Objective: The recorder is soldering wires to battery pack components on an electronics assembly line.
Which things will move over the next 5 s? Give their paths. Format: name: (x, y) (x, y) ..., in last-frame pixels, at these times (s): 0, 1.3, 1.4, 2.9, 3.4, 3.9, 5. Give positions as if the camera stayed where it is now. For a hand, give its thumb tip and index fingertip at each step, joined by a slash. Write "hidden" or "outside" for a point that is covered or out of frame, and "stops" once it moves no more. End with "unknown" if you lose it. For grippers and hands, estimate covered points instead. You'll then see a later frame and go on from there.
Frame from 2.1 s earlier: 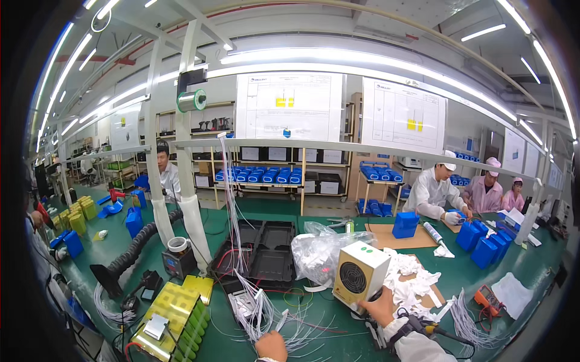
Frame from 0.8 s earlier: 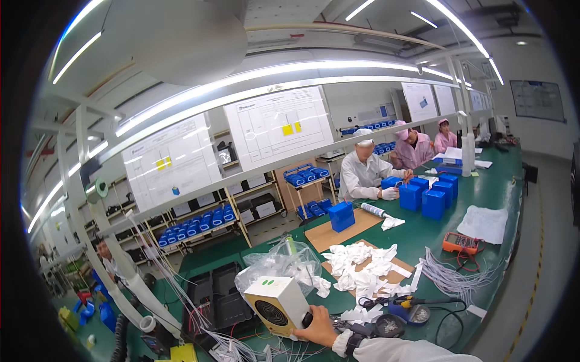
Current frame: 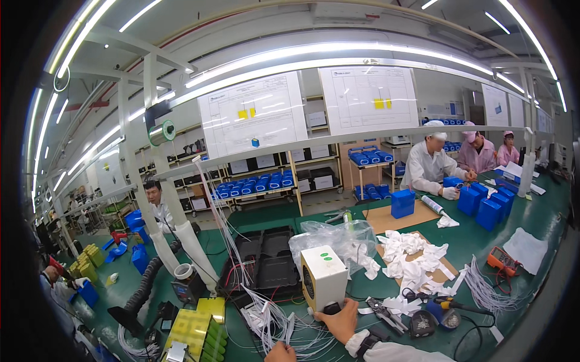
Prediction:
cream box-shaped desktop fan: (324, 277) (321, 273) (321, 273) (320, 272) (321, 273) (336, 272) (336, 272)
left hand: (287, 346)/(282, 345) (307, 325)/(293, 319) (312, 322)/(298, 316) (313, 302)/(296, 299) (307, 302)/(293, 299) (301, 316)/(287, 311) (373, 354)/(373, 351)
right hand: (316, 315)/(345, 301) outside outside (393, 353)/(390, 353) (389, 356)/(385, 356) (386, 358)/(382, 357) (403, 340)/(401, 333)

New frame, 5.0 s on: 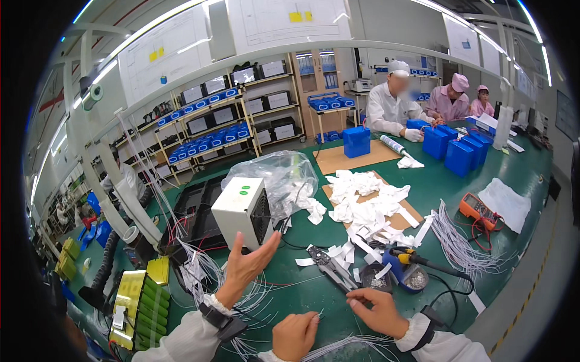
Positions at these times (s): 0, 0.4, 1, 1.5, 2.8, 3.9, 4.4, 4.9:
white wire harness with a red lead: (343, 343) (343, 343) (343, 343) (343, 343) (343, 343) (343, 343) (343, 343) (322, 344)
left hand: (314, 320)/(314, 315) (279, 312)/(279, 311) (292, 325)/(290, 323) (292, 322)/(289, 321) (296, 324)/(294, 322) (282, 328)/(280, 327) (260, 326)/(259, 325) (272, 326)/(270, 326)
right hand: (351, 304)/(348, 294) (356, 310)/(352, 304) (350, 329)/(346, 325) (349, 329)/(345, 324) (349, 330)/(346, 326) (356, 323)/(355, 320) (359, 330)/(353, 325) (355, 344)/(348, 336)

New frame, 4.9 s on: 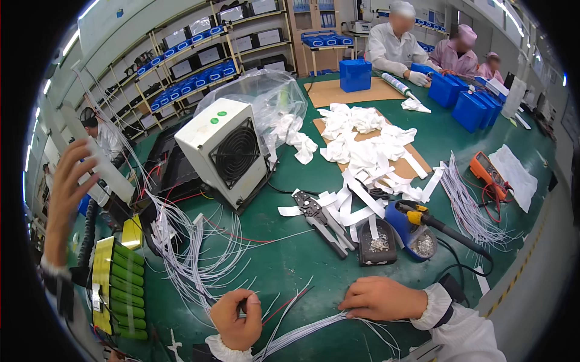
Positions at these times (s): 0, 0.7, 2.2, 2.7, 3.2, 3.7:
white wire harness with a red lead: (313, 327) (330, 322) (340, 301) stops
left hand: (253, 297)/(250, 296) (261, 296)/(259, 293) (329, 299)/(328, 295) stops
right hand: (351, 318)/(343, 308) (343, 308)/(339, 302) (342, 295)/(339, 287) (344, 294)/(345, 287) (347, 302)/(342, 288) (377, 263)/(374, 258)

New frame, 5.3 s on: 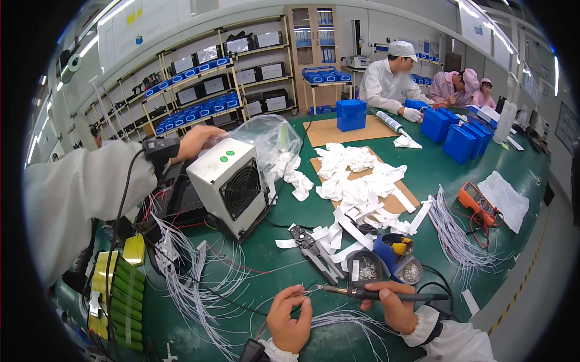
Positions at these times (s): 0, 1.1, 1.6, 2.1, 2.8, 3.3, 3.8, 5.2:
black-handled soldering iron: (373, 294) (369, 297) (371, 296) (370, 295) (370, 296) hidden hidden (353, 290)

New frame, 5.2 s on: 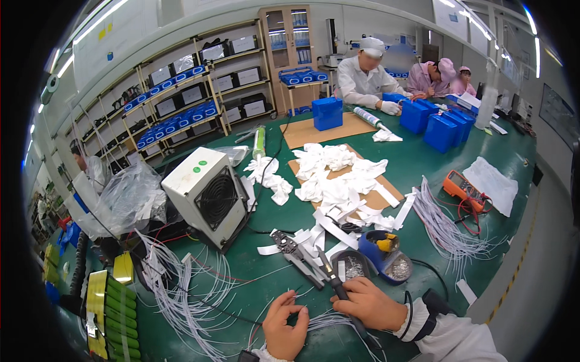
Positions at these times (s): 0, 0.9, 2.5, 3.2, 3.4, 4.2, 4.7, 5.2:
black-handled soldering iron: (341, 291) (344, 295) (366, 301) (360, 300) (352, 291) (361, 298) stops
white wire harness with a red lead: (315, 321) (327, 320) (339, 316) (349, 314) (315, 321) stops
left hand: (305, 311)/(300, 309) (328, 325)/(325, 320) (337, 326)/(334, 320) (342, 319)/(338, 314) (307, 312)/(303, 308) stops
right hand: (345, 311)/(335, 307) (343, 319)/(336, 313) (349, 312)/(350, 301) (363, 303)/(366, 292) (352, 309)/(345, 300) (370, 298)/(362, 292) stops

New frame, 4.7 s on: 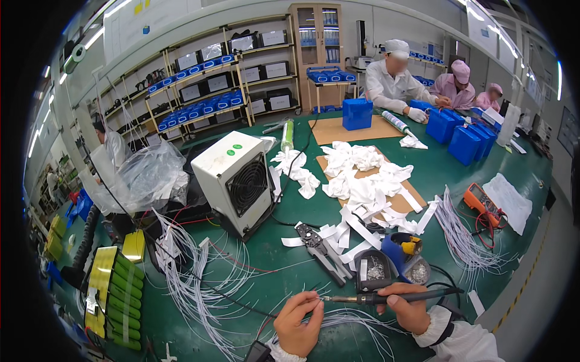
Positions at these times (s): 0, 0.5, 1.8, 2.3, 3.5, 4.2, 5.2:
black-handled soldering iron: (381, 299) (380, 298) (415, 280) (440, 253) (431, 254) stops
white wire harness with a red lead: (330, 317) (330, 317) (335, 316) (337, 314) (331, 314) (312, 329) (294, 338)
left hand: (320, 305)/(315, 303) (321, 306)/(318, 301) (327, 307)/(324, 303) (326, 307)/(324, 303) (317, 315)/(315, 311) (298, 316)/(296, 312) (272, 314)/(268, 309)
right hand: (387, 299)/(379, 293) (387, 299)/(379, 293) (404, 279)/(407, 263) (451, 248)/(442, 250) (387, 306)/(383, 303) (350, 331)/(341, 325) (337, 334)/(327, 324)

